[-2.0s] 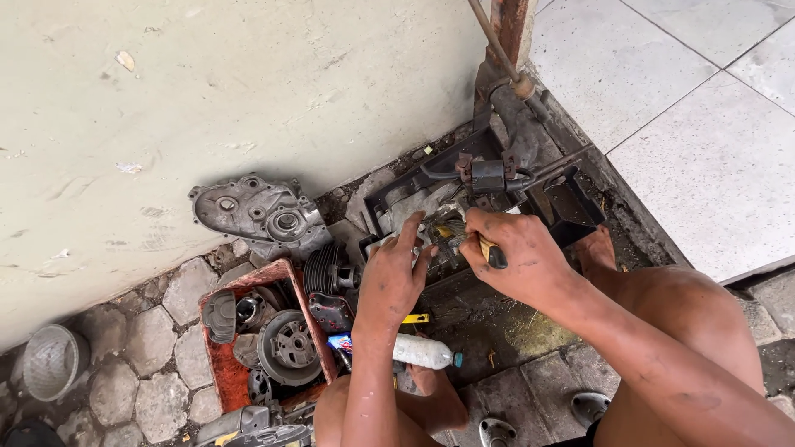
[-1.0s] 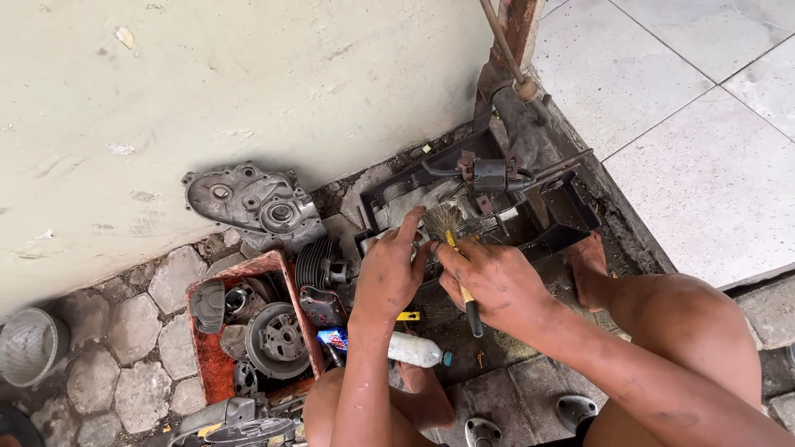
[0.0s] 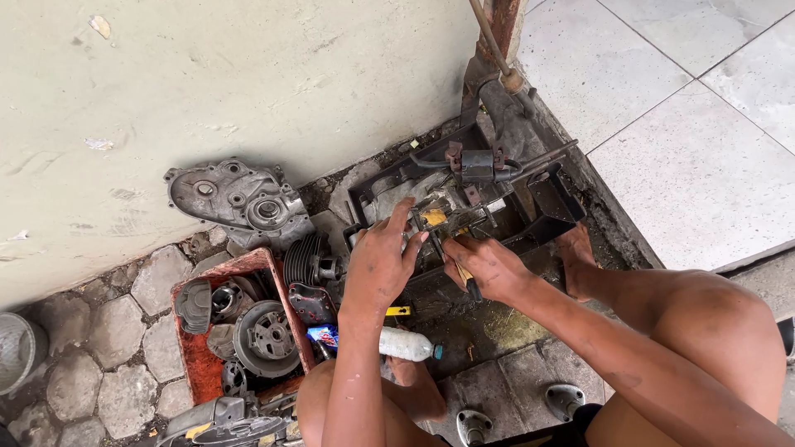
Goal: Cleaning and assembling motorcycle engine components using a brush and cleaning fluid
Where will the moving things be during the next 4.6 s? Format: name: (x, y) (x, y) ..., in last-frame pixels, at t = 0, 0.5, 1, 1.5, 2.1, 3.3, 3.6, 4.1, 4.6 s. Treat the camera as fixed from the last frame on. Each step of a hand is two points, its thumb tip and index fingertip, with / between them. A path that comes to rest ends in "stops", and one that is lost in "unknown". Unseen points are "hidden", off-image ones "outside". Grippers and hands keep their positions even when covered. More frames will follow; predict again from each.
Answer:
yellow and black paintbrush: (463, 269) (489, 261) (485, 260) (473, 266) (478, 265) (465, 291) (462, 302) (462, 316) (463, 327)
left hand: (421, 234)/(413, 200) (418, 235)/(410, 202) (421, 236)/(413, 202) (420, 237)/(412, 202) (416, 236)/(410, 200) (417, 253)/(407, 222) (422, 284)/(415, 271) (390, 297)/(392, 292) (375, 298)/(387, 301)
right hand: (452, 264)/(445, 259) (484, 255)/(483, 256) (474, 254)/(475, 256) (455, 256)/(452, 261) (470, 248)/(470, 246) (467, 288)/(459, 283) (475, 305)/(454, 296) (449, 337)/(436, 324) (420, 350)/(426, 343)

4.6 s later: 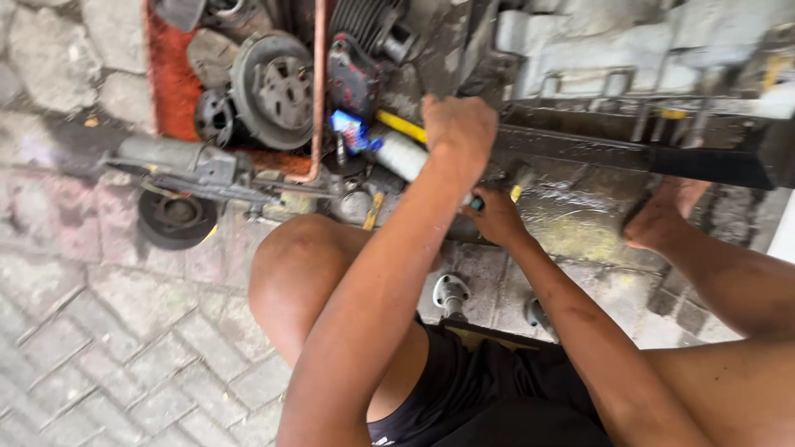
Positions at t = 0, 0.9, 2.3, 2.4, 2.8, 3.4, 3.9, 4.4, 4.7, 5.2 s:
plastic bottle with blue cap: (410, 161) (586, 205) (546, 253) (552, 249) (538, 261) (525, 248) (514, 241) (524, 220) (520, 231) (520, 223)
engine crankcase assembly with ignition coil: (671, 52) (671, 52) (695, 42) (701, 41) (701, 40) (699, 41) (689, 40) stops
left hand: (468, 123)/(474, 135) (641, 280)/(634, 214) (582, 99)/(565, 64) (592, 100)/(579, 67) (598, 97)/(597, 74) (598, 97)/(595, 81) (589, 98)/(587, 84) (593, 98)/(588, 82) (594, 93)/(590, 78) (604, 89)/(593, 75)
right hand: (462, 205)/(470, 199) (683, 202)/(691, 189) (589, 233)/(596, 223) (591, 229)/(606, 216) (580, 247)/(593, 228) (557, 248)/(578, 225) (553, 248)/(573, 223) (582, 226)/(616, 204) (576, 234)/(601, 214) (568, 224)/(597, 203)

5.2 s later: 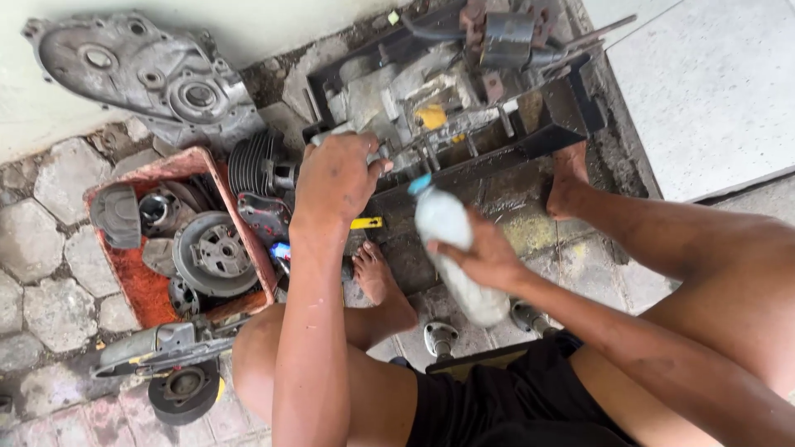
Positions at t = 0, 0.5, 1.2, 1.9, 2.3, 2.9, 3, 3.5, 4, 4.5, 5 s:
plastic bottle with blue cap: (460, 253) (474, 270) (491, 266) (500, 245) (513, 242) (520, 251) (512, 272) (504, 254) (508, 269) (501, 281) (471, 269)
right hand: (429, 251)/(451, 222) (433, 257)/(465, 229) (450, 242)/(468, 228) (468, 223)/(485, 207) (473, 214)/(493, 196) (477, 231)/(485, 197) (465, 250)/(470, 218) (462, 228)/(475, 204) (468, 243)/(486, 230) (465, 266)/(471, 245) (449, 279)/(457, 239)

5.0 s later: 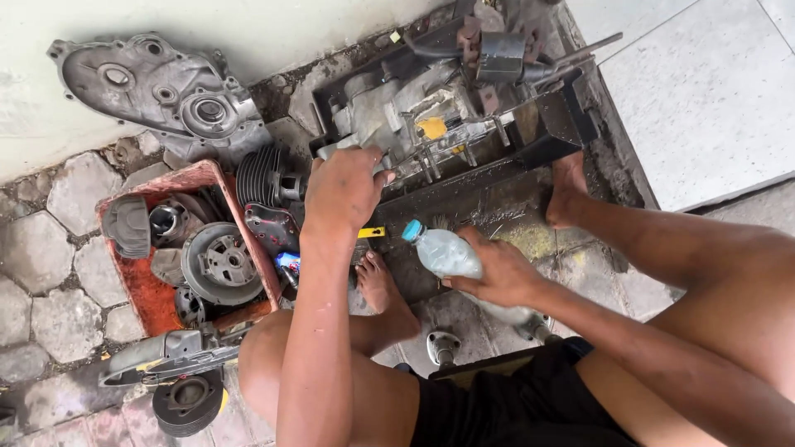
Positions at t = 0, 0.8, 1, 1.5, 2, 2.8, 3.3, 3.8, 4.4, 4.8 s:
plastic bottle with blue cap: (472, 276) (426, 279) (421, 285) (428, 284) stops
right hand: (451, 286)/(458, 246) (433, 300)/(417, 266) (431, 299)/(407, 278) (438, 300)/(411, 275) (446, 273)/(414, 234) (414, 221)/(398, 173) (412, 204)/(406, 172) (404, 230)/(397, 192) (411, 228)/(407, 213) (440, 207)/(426, 162)

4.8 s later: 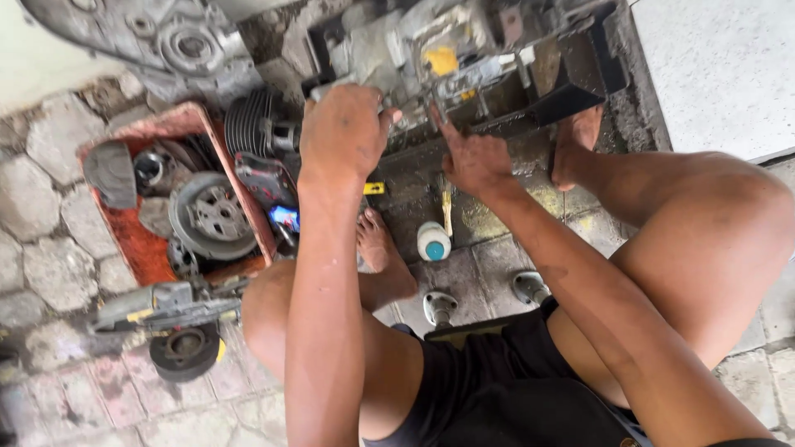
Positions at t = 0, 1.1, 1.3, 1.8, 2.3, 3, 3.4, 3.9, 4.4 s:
engine crankcase assembly with ignition coil: (416, 52) (434, 48) (448, 45) stops
left hand: (390, 114)/(381, 113) (425, 100)/outside (425, 97)/outside (442, 127)/outside (452, 92)/(422, 8) (466, 92)/(424, 24) (466, 92)/(426, 16) (460, 93)/(420, 2) (457, 90)/(419, 6)
right hand: (449, 161)/(436, 109) (475, 123)/(479, 70) (519, 79)/(526, 51) (570, 63)/(588, 9) (564, 49)/(583, 17) (549, 25)/(555, 47) (533, 28)/(532, 12) (547, 58)/(535, 15) (621, 14)/(639, 31)

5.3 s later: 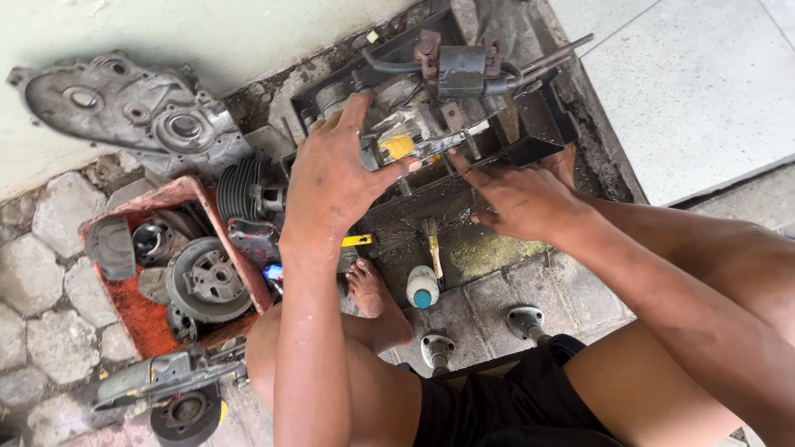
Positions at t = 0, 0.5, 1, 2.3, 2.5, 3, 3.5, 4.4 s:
plastic bottle with blue cap: (421, 287) (421, 287) (424, 259) (471, 276) (485, 252) (492, 250) (481, 239) (516, 274)
left hand: (413, 165)/(371, 100) (423, 162)/(378, 114) (421, 165)/(374, 110) (409, 163)/(370, 97) stops
right hand: (473, 222)/(450, 150) (440, 319)/(407, 270) (415, 269)/(419, 237) (430, 209)/(449, 194) (459, 183)/(454, 186) (464, 177)/(474, 168) (453, 192)/(475, 179) (504, 165)/(475, 211)

